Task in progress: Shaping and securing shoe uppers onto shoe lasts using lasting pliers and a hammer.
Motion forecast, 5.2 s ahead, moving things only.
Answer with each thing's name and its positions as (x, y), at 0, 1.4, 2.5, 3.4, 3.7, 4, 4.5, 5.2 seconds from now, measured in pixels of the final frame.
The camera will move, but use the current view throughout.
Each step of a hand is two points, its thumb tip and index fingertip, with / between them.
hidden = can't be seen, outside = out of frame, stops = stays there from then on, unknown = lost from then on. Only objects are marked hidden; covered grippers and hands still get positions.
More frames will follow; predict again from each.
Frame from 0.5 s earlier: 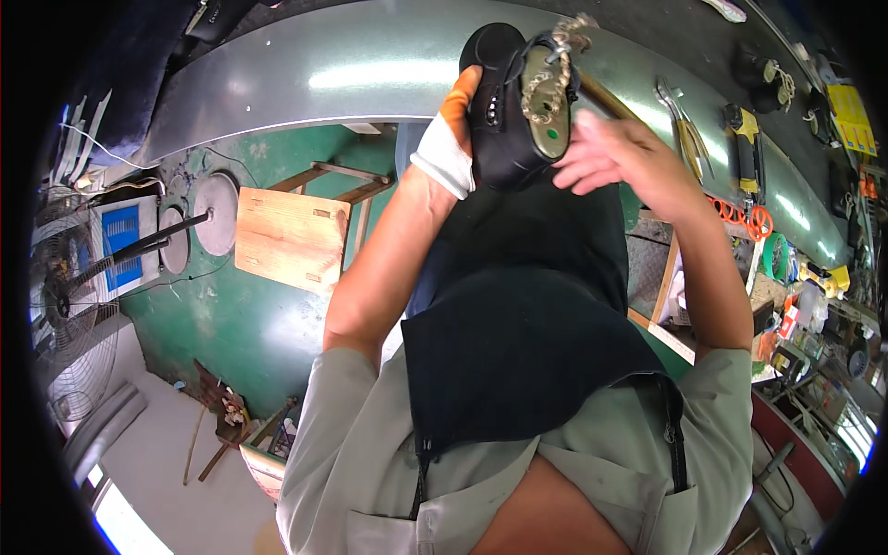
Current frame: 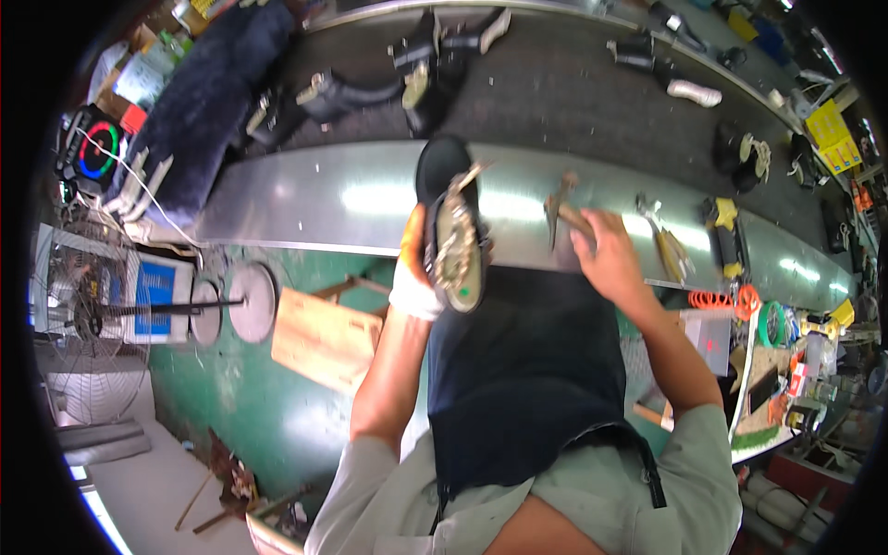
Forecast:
black strapped ankle boot on a last: (476, 32) (476, 32) (495, 36) (515, 197) (524, 209) (526, 219) (520, 228) (529, 238)
black strapped ankle boot on a last: (415, 42) (415, 42) (426, 43) (352, 198) stops
left hand: (409, 209)/(455, 198) (496, 68)/(487, 52) (494, 62)/(469, 24) (508, 248)/(538, 171) (458, 276)/(451, 230) (490, 296)/(486, 253) (531, 291)/(494, 239) (540, 334)/(501, 263)
right hand: (577, 237)/(584, 211) (579, 249)/(585, 223) (574, 256)/(580, 230) (556, 189)/(512, 182) (557, 210)/(507, 205) (562, 234)/(515, 230) (559, 279)/(541, 272) (527, 348)/(560, 266)

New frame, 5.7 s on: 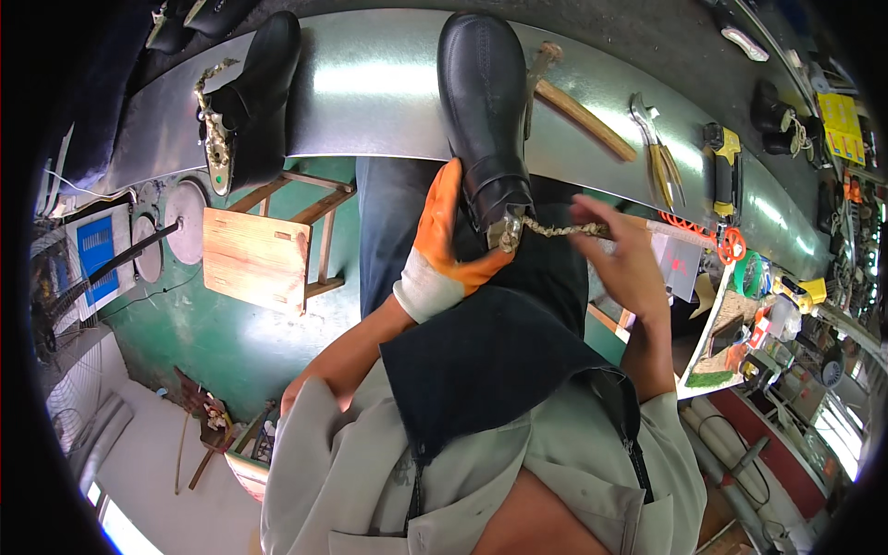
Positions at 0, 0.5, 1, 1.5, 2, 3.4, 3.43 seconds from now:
black strapped ankle boot on a last: (487, 128) (512, 128) (501, 121) (500, 144) (501, 133) stops
left hand: (504, 253)/(457, 164) (513, 253)/(477, 164) (507, 245)/(454, 157) (466, 180)/(472, 143) (473, 175)/(483, 142) (466, 69)/(465, 50) (471, 60)/(469, 39)
right hand: (567, 252)/(572, 198) (553, 218)/(546, 186) (544, 200)/(546, 185) (521, 186)/(517, 166) (521, 174)/(514, 147) (555, 130)/(555, 104) (573, 113)/(573, 90)

